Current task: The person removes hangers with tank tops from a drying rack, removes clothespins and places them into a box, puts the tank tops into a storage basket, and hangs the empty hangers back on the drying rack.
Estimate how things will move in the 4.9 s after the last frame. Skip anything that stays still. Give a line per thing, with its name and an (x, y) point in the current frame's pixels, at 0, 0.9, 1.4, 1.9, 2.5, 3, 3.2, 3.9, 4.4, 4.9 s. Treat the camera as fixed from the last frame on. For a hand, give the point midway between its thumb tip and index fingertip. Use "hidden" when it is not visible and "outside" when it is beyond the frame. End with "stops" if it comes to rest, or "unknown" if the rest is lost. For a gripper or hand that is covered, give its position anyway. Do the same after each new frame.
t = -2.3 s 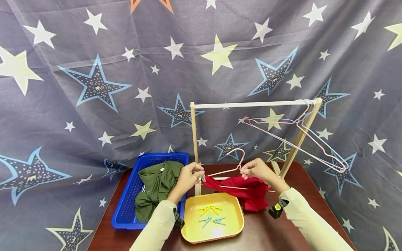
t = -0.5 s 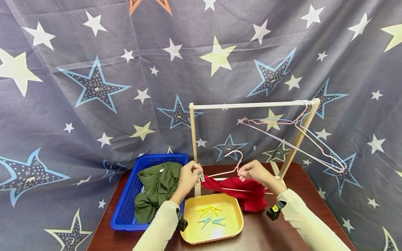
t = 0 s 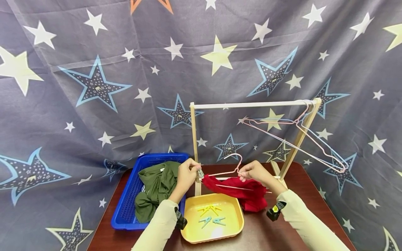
gray clothespin: (201, 174) (203, 175) (204, 175) (209, 177) (218, 186) hidden hidden hidden hidden hidden
left hand: (195, 166) (197, 166) (198, 167) (205, 171) (217, 186) (222, 195) (223, 197) (225, 205) (224, 208) (224, 211)

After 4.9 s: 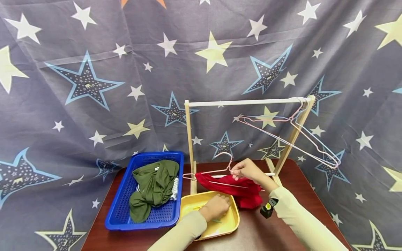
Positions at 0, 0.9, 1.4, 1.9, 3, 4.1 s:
pink wire hanger: (227, 174) (229, 174) (234, 178) (240, 177) (239, 171) (242, 170)
gray clothespin: hidden hidden (269, 198) (267, 207) (228, 194) (218, 189)
right hand: (226, 172) (228, 172) (233, 176) (237, 173) (235, 160) (237, 163)

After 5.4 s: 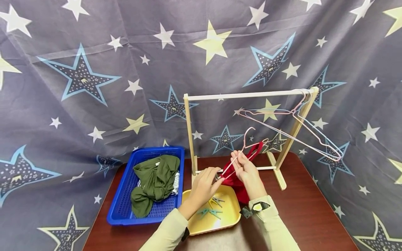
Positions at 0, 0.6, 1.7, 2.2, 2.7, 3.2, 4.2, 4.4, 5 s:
gray clothespin: (218, 176) (217, 173) (214, 174) (213, 175) (213, 176) (213, 178) (212, 178) (211, 180) (209, 180)
left hand: (217, 173) (215, 172) (210, 171) (209, 170) (210, 170) (209, 170) (208, 170) (206, 171) (204, 170)

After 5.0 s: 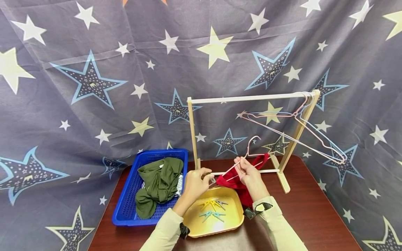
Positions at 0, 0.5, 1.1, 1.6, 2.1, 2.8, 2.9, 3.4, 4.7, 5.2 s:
gray clothespin: (212, 181) (213, 179) (214, 174) (224, 178) hidden hidden hidden hidden hidden hidden
left hand: (207, 172) (209, 171) (213, 171) (221, 177) (227, 198) (226, 207) (226, 206) (226, 208) (217, 208) (217, 209)
right hand: (236, 158) (236, 157) (235, 156) (234, 154) (234, 151) (231, 150) (232, 150) (231, 150) (227, 151) (226, 155)

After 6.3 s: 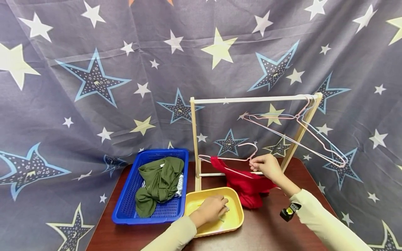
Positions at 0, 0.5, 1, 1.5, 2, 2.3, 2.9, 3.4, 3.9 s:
pink wire hanger: (246, 166) (245, 166) (242, 165) (240, 165) (238, 167) stops
left hand: (221, 204) (213, 173) (207, 164) (204, 166) (203, 167) (203, 168) (202, 168) (201, 169) (197, 169)

